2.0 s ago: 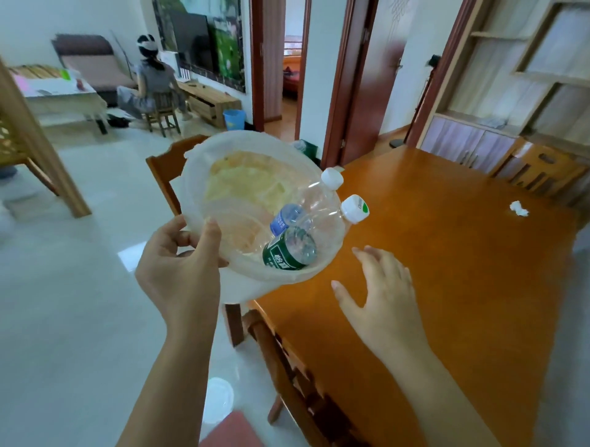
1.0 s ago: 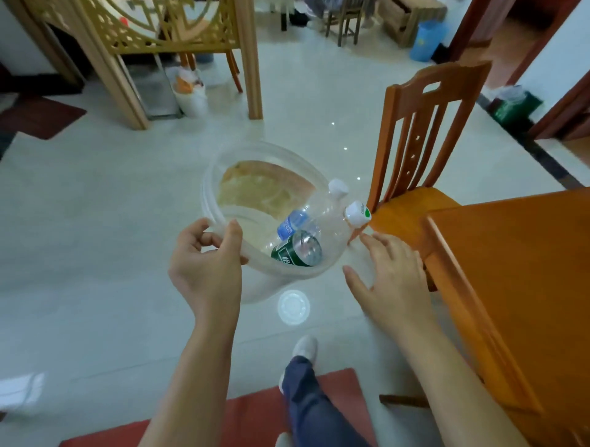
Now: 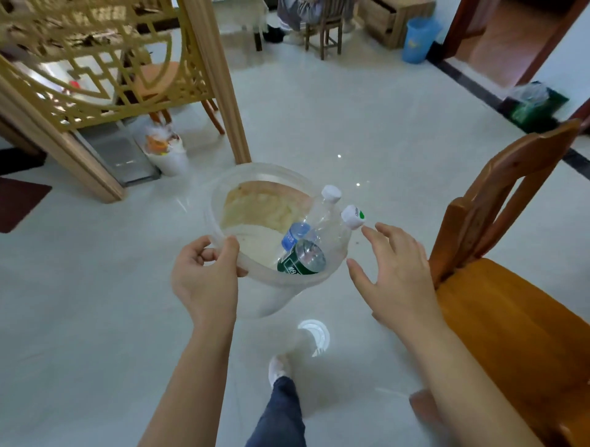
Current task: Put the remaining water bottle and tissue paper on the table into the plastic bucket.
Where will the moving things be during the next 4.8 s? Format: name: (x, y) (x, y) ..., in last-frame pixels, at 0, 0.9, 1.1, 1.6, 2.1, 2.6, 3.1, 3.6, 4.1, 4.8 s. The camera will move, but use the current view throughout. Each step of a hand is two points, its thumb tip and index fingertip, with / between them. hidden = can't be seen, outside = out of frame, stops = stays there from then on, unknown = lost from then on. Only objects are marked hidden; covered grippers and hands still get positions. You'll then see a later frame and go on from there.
translucent plastic bucket with two water bottles: (275, 235) (413, 62) (446, 50) (518, 21) outside outside outside outside outside outside
left hand: (229, 234)/(213, 232) (383, 51)/(377, 47) (418, 39)/(412, 35) (497, 3)/(488, 8) outside outside outside outside outside outside
right hand: (352, 261)/(366, 234) (455, 84)/(475, 72) (486, 72)/(507, 63) (545, 34)/(570, 27) outside outside outside outside outside outside

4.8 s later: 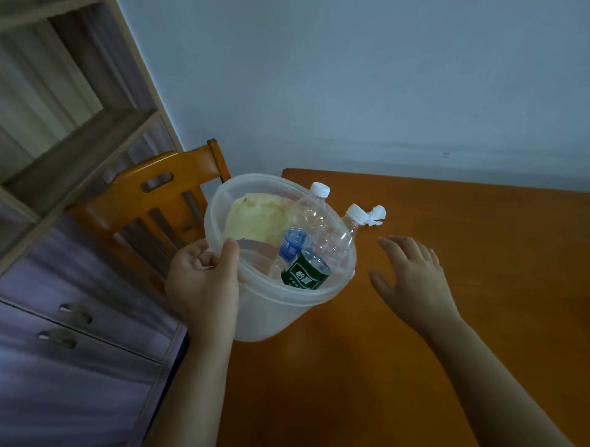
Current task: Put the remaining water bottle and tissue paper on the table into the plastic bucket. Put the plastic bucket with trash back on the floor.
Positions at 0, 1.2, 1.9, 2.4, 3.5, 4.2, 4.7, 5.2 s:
translucent plastic bucket with two water bottles: (278, 253) (297, 187) (293, 237) (304, 317) outside hidden hidden outside
crumpled white tissue: (375, 217) (373, 220) (388, 277) (391, 321) outside hidden hidden outside
left hand: (225, 236)/(212, 242) (272, 174)/(257, 181) (256, 224)/(242, 232) (249, 304)/(234, 294) outside unknown
right hand: (370, 271)/(379, 236) (361, 228)/(365, 216) (380, 283)/(384, 270) (380, 332)/(381, 304) outside unknown

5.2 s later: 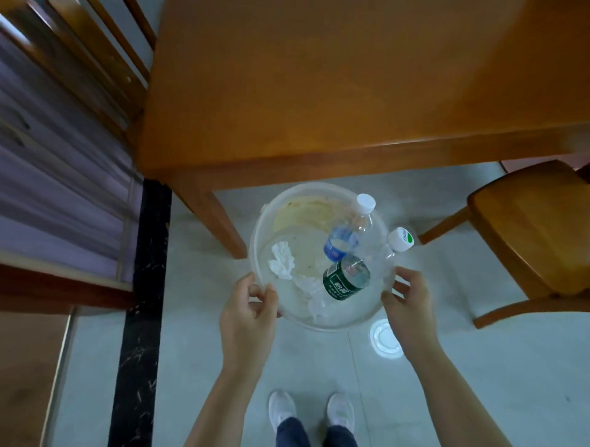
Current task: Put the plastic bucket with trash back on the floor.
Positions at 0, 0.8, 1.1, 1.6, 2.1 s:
translucent plastic bucket with two water bottles: (321, 256) (321, 295) (320, 301) (320, 306) (319, 312)
crumpled white tissue: (282, 261) (308, 296) (310, 301) (310, 308) (310, 310)
left hand: (269, 283)/(267, 273) (292, 307)/(289, 303) (292, 312)/(289, 305) (293, 316)/(292, 309) (300, 328)/(291, 317)
right hand: (385, 290)/(391, 267) (352, 314)/(355, 306) (348, 321)/(352, 315) (347, 325)/(350, 319) (338, 334)/(344, 325)

